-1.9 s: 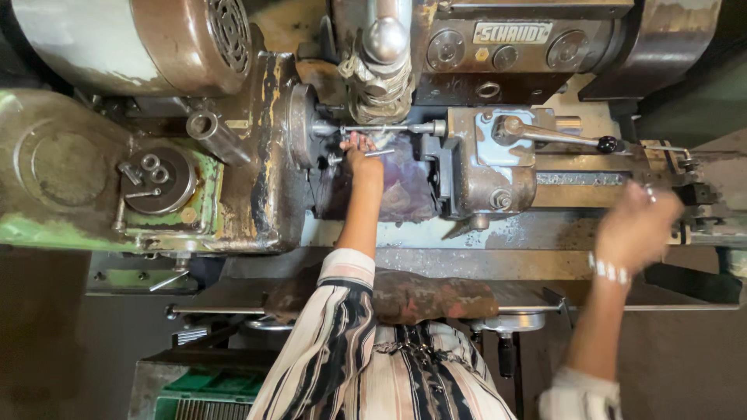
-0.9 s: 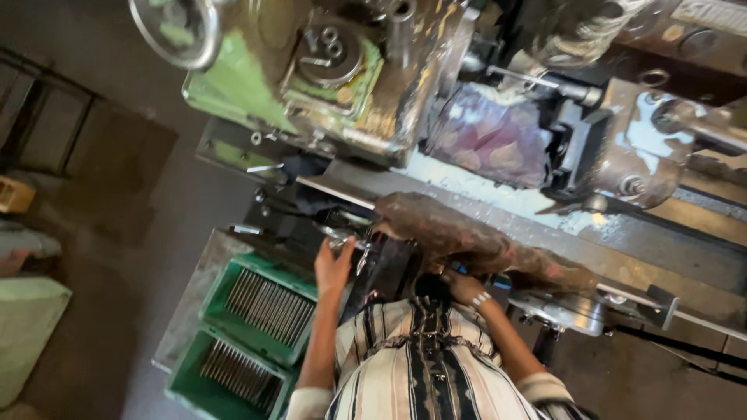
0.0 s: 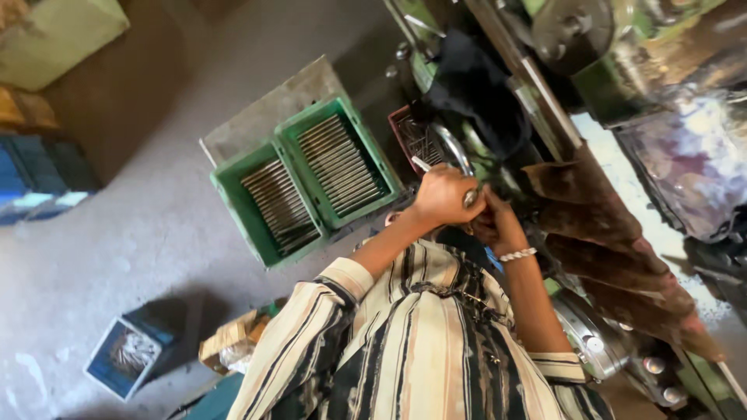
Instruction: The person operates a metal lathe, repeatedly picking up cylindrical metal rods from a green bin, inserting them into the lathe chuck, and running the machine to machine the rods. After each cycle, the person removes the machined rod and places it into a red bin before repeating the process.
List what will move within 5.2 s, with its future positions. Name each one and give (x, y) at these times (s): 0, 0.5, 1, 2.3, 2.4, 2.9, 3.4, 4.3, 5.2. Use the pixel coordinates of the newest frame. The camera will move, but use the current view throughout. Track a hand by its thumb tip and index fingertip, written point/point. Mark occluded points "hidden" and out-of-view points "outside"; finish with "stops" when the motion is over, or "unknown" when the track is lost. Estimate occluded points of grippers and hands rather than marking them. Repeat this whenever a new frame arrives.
steel rod: (444, 181) (417, 215) (346, 175) hidden hidden hidden hidden hidden hidden
steel rod: hidden hidden hidden (313, 215) (313, 208) (438, 172) (451, 184) (489, 211) (537, 274)
small metal clamp (lathe dog): (473, 197) (439, 185) (544, 278) (505, 266) (490, 262) (465, 172) (465, 181) (491, 210) (589, 259)
left hand: (481, 198)/(468, 196) (435, 163)/(438, 187) (358, 181)/(358, 171) (321, 216)/(321, 211) (320, 210)/(321, 206) (442, 160)/(457, 160) (451, 170)/(466, 174) (501, 229)/(494, 220) (594, 271)/(569, 270)
right hand: (487, 191)/(487, 212) (451, 179)/(457, 179) (536, 270)/(543, 275) (506, 265)/(511, 266) (494, 258)/(498, 258) (477, 172)/(480, 173) (472, 203)/(483, 196) (542, 224)/(532, 246) (595, 292)/(617, 294)

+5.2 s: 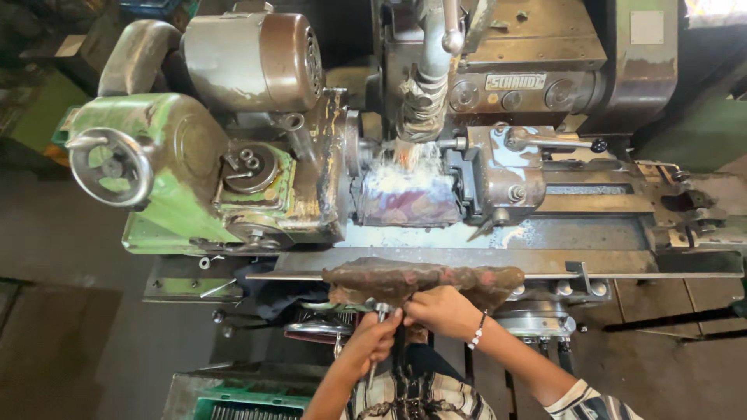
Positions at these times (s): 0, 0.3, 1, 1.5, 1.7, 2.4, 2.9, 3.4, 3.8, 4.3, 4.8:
steel rod: hidden hidden hidden hidden hidden (417, 139) (410, 153) (416, 173) (414, 173) (408, 170) (409, 164)
steel rod: (376, 348) (410, 287) (429, 232) (434, 210) (436, 205) (432, 179) (418, 155) (417, 153) (417, 153) (413, 152) (412, 148)
small metal clamp (lathe dog): (384, 308) (408, 255) (431, 204) (436, 181) (441, 171) (422, 156) (394, 154) stops
small metal clamp (lathe dog): hidden hidden hidden hidden hidden (388, 139) (388, 139) (391, 160) stops
metal lever with black ball knob: (558, 142) (558, 142) (558, 142) (558, 142) (558, 142) (558, 142) (546, 152) (548, 153) stops
left hand: (395, 309)/(390, 323) (422, 272)/(422, 283) (438, 243)/(439, 248) (443, 220)/(441, 228) (447, 207)/(445, 216) (433, 183)/(426, 179) (404, 150)/(402, 149) (396, 163)/(397, 160) (396, 163)/(396, 165) (393, 160)/(391, 162) (389, 158)/(389, 160)
right hand: (406, 321)/(412, 309) (438, 272)/(454, 268) (460, 235)/(470, 235) (455, 207)/(469, 215) (456, 203)/(472, 211) (533, 155)/(539, 163) (571, 155)/(579, 153) (575, 154)/(584, 155) (574, 155)/(583, 155) (575, 156)/(587, 156) (579, 159)/(589, 159)

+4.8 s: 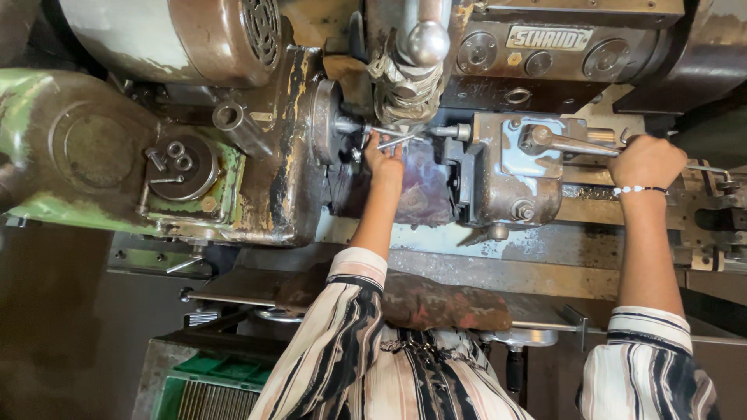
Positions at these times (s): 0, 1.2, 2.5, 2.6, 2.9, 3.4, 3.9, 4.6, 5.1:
steel rod: (396, 141) (389, 134) (378, 168) (365, 178) (267, 319) (243, 390) outside outside (237, 408)
small metal clamp (lathe dog): (362, 155) (359, 149) (345, 155) (335, 158) (241, 346) outside outside outside outside
left hand: (372, 131)/(372, 131) (366, 126)/(367, 123) (365, 139)/(361, 136) (358, 147)/(357, 143) (301, 305)/(285, 296) (282, 358)/(275, 369) (258, 409)/outside (255, 401)/(278, 408) (260, 397)/(253, 380)
right hand: (618, 159)/(631, 162) (602, 171)/(620, 174) (512, 294)/(510, 287) (512, 284)/(511, 278) (454, 304)/(459, 301) (312, 336)/(305, 349) (287, 372)/(287, 390) (261, 405)/(264, 399) (414, 376)/(418, 374)

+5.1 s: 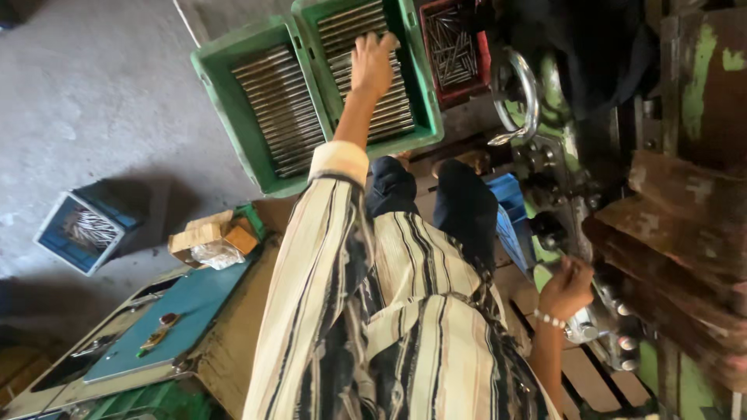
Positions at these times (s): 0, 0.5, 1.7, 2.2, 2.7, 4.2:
steel rod: (371, 48) (362, 78) hidden hidden hidden hidden
steel rod: hidden hidden (321, 133) (321, 123) (464, 148) (601, 264)
small metal clamp (lathe dog): (559, 258) (525, 269) (514, 236) (515, 230) (532, 159) (598, 247)
left hand: (380, 63)/(395, 38) (399, 91)/(383, 52) (341, 136)/(347, 118) (334, 119)/(333, 111) (478, 128)/(487, 130) (608, 284)/(638, 253)
right hand: (566, 255)/(570, 258) (524, 267)/(528, 266) (526, 242)/(530, 242) (525, 233)/(529, 234) (545, 173)/(549, 173) (617, 237)/(587, 244)

